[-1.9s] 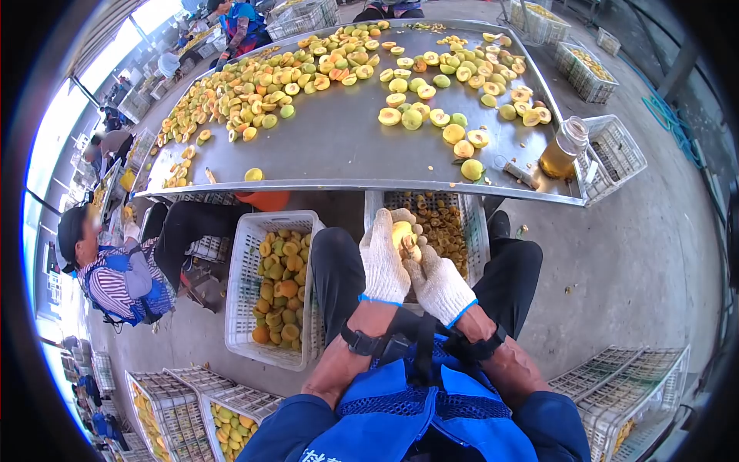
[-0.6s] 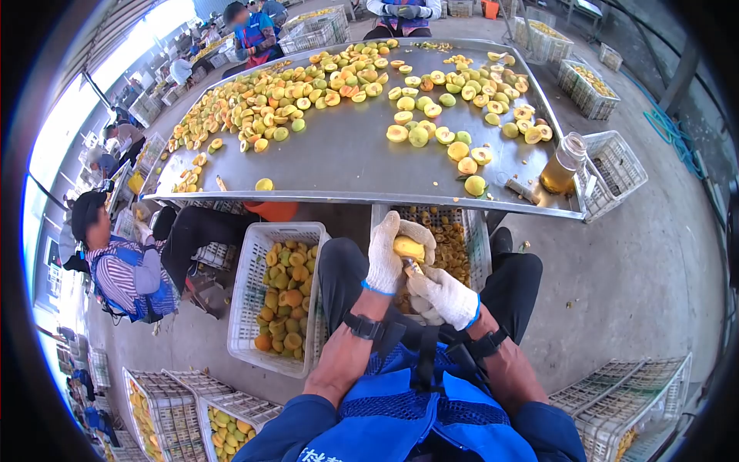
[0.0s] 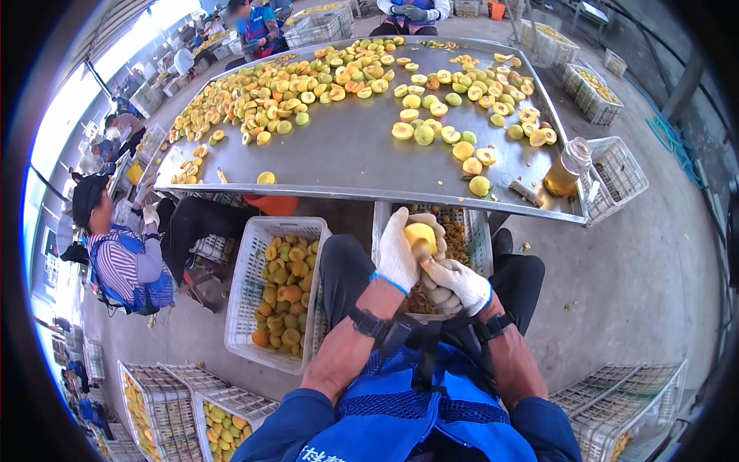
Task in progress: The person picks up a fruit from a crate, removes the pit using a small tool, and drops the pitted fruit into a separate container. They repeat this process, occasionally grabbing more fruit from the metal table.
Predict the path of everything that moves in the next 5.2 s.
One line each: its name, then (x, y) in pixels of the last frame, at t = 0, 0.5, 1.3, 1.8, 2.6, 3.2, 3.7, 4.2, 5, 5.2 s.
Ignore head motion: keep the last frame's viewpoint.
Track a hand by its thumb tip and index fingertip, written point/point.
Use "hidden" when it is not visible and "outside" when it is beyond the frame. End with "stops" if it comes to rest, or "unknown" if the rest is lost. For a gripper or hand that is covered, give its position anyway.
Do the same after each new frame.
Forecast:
small wooden-handled pitting tool: (425, 261) (434, 246) (513, 180) (506, 173) (434, 235) (429, 244) (435, 248) (444, 248) (429, 257) (431, 256)
yellow peach half: (420, 238) (379, 227) hidden hidden hidden hidden hidden hidden hidden hidden
green-yellow peach half: (479, 186) (479, 186) (479, 186) (474, 162) (423, 227) (424, 234) (425, 239) (413, 235) (418, 247) (422, 245)
left hand: (398, 208)/(425, 218) (364, 203)/(380, 205) (373, 211)/(373, 204) (487, 186)/(487, 180) (404, 209)/(428, 206) (408, 215)/(430, 217) (412, 225)/(430, 224) (400, 245)/(416, 215) (407, 226)/(422, 225) (410, 223)/(428, 226)
right hand: (431, 264)/(433, 282) (432, 255)/(438, 273) (508, 186)/(515, 185) (503, 179)/(507, 182) (430, 249)/(436, 249) (426, 252)/(428, 257) (431, 259)/(437, 261) (441, 261)/(442, 262) (427, 268)/(429, 267) (428, 265)/(426, 268)

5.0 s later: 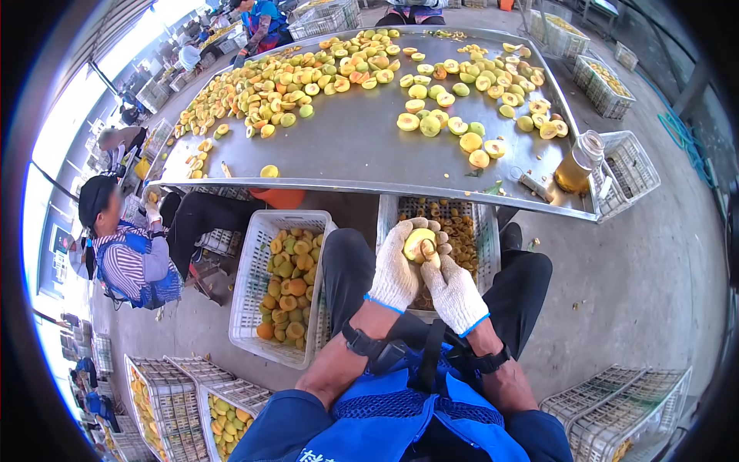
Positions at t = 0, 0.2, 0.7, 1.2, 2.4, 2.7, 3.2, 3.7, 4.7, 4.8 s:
small wooden-handled pitting tool: (432, 255) (434, 254) (436, 257) (431, 256) (435, 266) (437, 265) (436, 273) (430, 277) (440, 260) (446, 251)
green-yellow peach half: (419, 245) (423, 243) (426, 243) (424, 246) (432, 248) (434, 252) (437, 257) (430, 257) hidden hidden
left hand: (408, 223)/(424, 222) (411, 220)/(430, 222) (408, 215)/(432, 224) (407, 217)/(433, 228) (419, 222)/(441, 236) (429, 222)/(445, 243) (430, 216)/(449, 253) (423, 214)/(436, 249) (285, 241)/(287, 241) (305, 222)/(310, 221)
right hand: (428, 266)/(432, 265) (430, 264)/(428, 266) (429, 267)/(423, 273) (425, 266)/(421, 268) (431, 278)/(429, 269) (433, 275)/(433, 267) (437, 279)/(433, 308) (440, 274)/(445, 301) (435, 260)/(432, 273) (438, 256)/(444, 262)

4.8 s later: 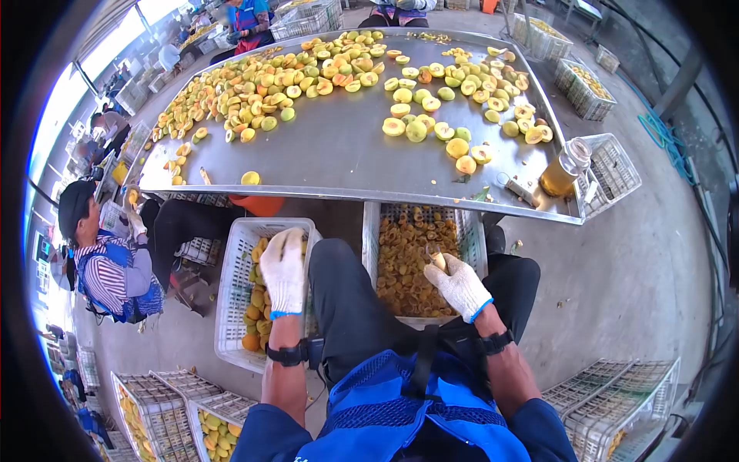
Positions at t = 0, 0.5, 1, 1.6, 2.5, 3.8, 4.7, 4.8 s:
small wooden-handled pitting tool: (438, 260) (493, 220) (490, 249) (470, 269) (440, 259) (443, 277) (458, 261) (459, 260)
yellow peach half: (482, 154) (482, 154) (449, 157) (396, 165) (428, 249) (442, 258) (362, 240) (354, 238)
orange-blushed peach half: (465, 165) hidden hidden (415, 187) stops
left hand: (294, 235)/(298, 232) (482, 155)/(477, 148) (483, 172)/(481, 159) (407, 157)/(406, 159) (412, 225)/(432, 229) (435, 223)/(458, 255) (434, 219)/(441, 228) (436, 243)/(426, 235)
right hand: (430, 266)/(435, 271) (478, 223)/(474, 225) (474, 251)/(473, 255) (456, 273)/(456, 276) (440, 269)/(445, 246) (442, 284)/(445, 301) (465, 260)/(457, 284) (465, 253)/(455, 276)

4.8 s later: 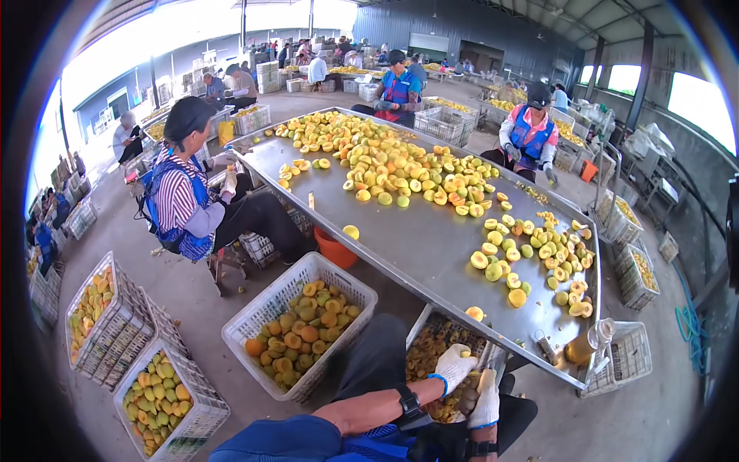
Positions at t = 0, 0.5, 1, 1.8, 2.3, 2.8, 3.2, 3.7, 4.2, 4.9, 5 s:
small wooden-handled pitting tool: (485, 377) (488, 381) (485, 378) (484, 381) (480, 373) (475, 360) (480, 367) (472, 366) (467, 360) (452, 367) (456, 368)
yellow peach half: (428, 324) (403, 304) hidden hidden hidden hidden hidden hidden hidden hidden hidden
orange-blushed peach half: (475, 313) (475, 313) (475, 313) (483, 305) (462, 319) (469, 346) (464, 357) (457, 349) stops
left hand: (471, 360)/(465, 351) (415, 309)/(412, 301) (374, 299)/(371, 294) (487, 309)/(481, 302) (454, 299)/(472, 314) (464, 327)/(475, 333) (461, 346)/(470, 346) (457, 331)/(468, 335) (456, 325)/(470, 335) (456, 321)/(468, 343) (464, 321)/(474, 347)
right hand: (492, 373)/(476, 387) (495, 376)/(482, 387) (486, 373)/(475, 386) (480, 378)/(473, 386) (479, 371)/(471, 378) (467, 364)/(468, 363) (470, 368)/(471, 370) (469, 371)/(468, 373) (461, 368)/(466, 371) (446, 374)/(455, 370) (451, 373)/(456, 371)

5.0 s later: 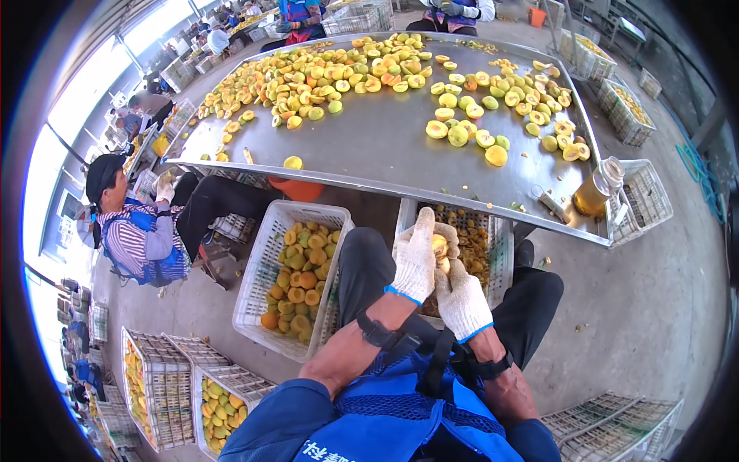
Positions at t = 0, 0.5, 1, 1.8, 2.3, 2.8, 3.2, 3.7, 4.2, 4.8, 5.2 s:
small wooden-handled pitting tool: (443, 264) (440, 265) (444, 268) (498, 253) (477, 251) (475, 248) (471, 252) (448, 220) (448, 218) (445, 237) (462, 246)
orange-blushed peach half: (438, 246) (432, 248) (444, 252) (415, 230) hidden hidden hidden hidden hidden hidden hidden
large yellow peach half: (436, 129) (436, 129) (436, 129) (436, 129) (436, 129) (434, 136) (432, 143) (424, 190) (436, 202) (441, 213) (453, 223)
left hand: (424, 208)/(450, 235) (410, 210)/(445, 241) (430, 211)/(457, 251) (409, 199)/(422, 221) (383, 155)/(378, 159) (446, 126)/(434, 124) (443, 139)/(436, 140) (403, 170)/(425, 168) (416, 179)/(439, 182) (425, 186)/(447, 200) (444, 189)/(465, 213)
right hand: (438, 274)/(445, 268) (431, 275)/(429, 274) (444, 276)/(447, 295) (500, 254)/(491, 272) (472, 253)/(469, 267) (467, 252)/(466, 260) (464, 251)/(465, 265) (446, 231)/(449, 233) (443, 227)/(447, 223) (443, 241)/(443, 245) (447, 247)/(449, 264)

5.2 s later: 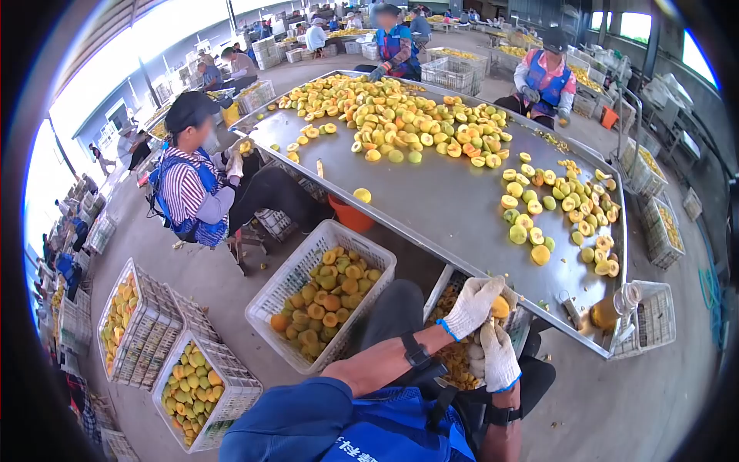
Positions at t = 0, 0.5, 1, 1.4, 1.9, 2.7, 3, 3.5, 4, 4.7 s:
small wooden-handled pitting tool: (497, 327) (503, 324) (512, 334) (506, 320) (538, 279) (536, 282) (536, 279) (500, 301) (478, 298) (476, 297)
pale yellow peach half: (509, 202) (509, 202) (509, 202) (509, 202) (509, 202) (515, 231) (493, 228) (463, 285) (465, 270) (475, 282)
green peach half: (512, 216) (512, 216) (512, 216) (512, 216) (512, 216) (495, 249) (487, 262) stops
light green peach half: (518, 233) (518, 233) (518, 233) (518, 233) (518, 233) (520, 261) stops
yellow-orange peach half: (524, 222) (524, 222) (524, 222) (524, 222) (524, 222) (528, 242) (521, 237) stops
left hand: (502, 278)/(509, 302) (495, 281)/(509, 293) (438, 265)/(440, 267) (312, 270)/(303, 274) (490, 210)/(485, 205) (514, 235)/(517, 220) (495, 233)/(494, 224) (451, 269)/(464, 269) (457, 255)/(472, 257) (472, 262)/(484, 267)
right hand: (484, 324)/(481, 338) (503, 337)/(494, 353) (512, 335)/(505, 349) (496, 325)/(496, 328) (529, 281)/(527, 284) (530, 281)/(528, 284) (529, 278)/(526, 284) (498, 303)/(491, 304) (475, 307)/(478, 309) (472, 305)/(474, 308)

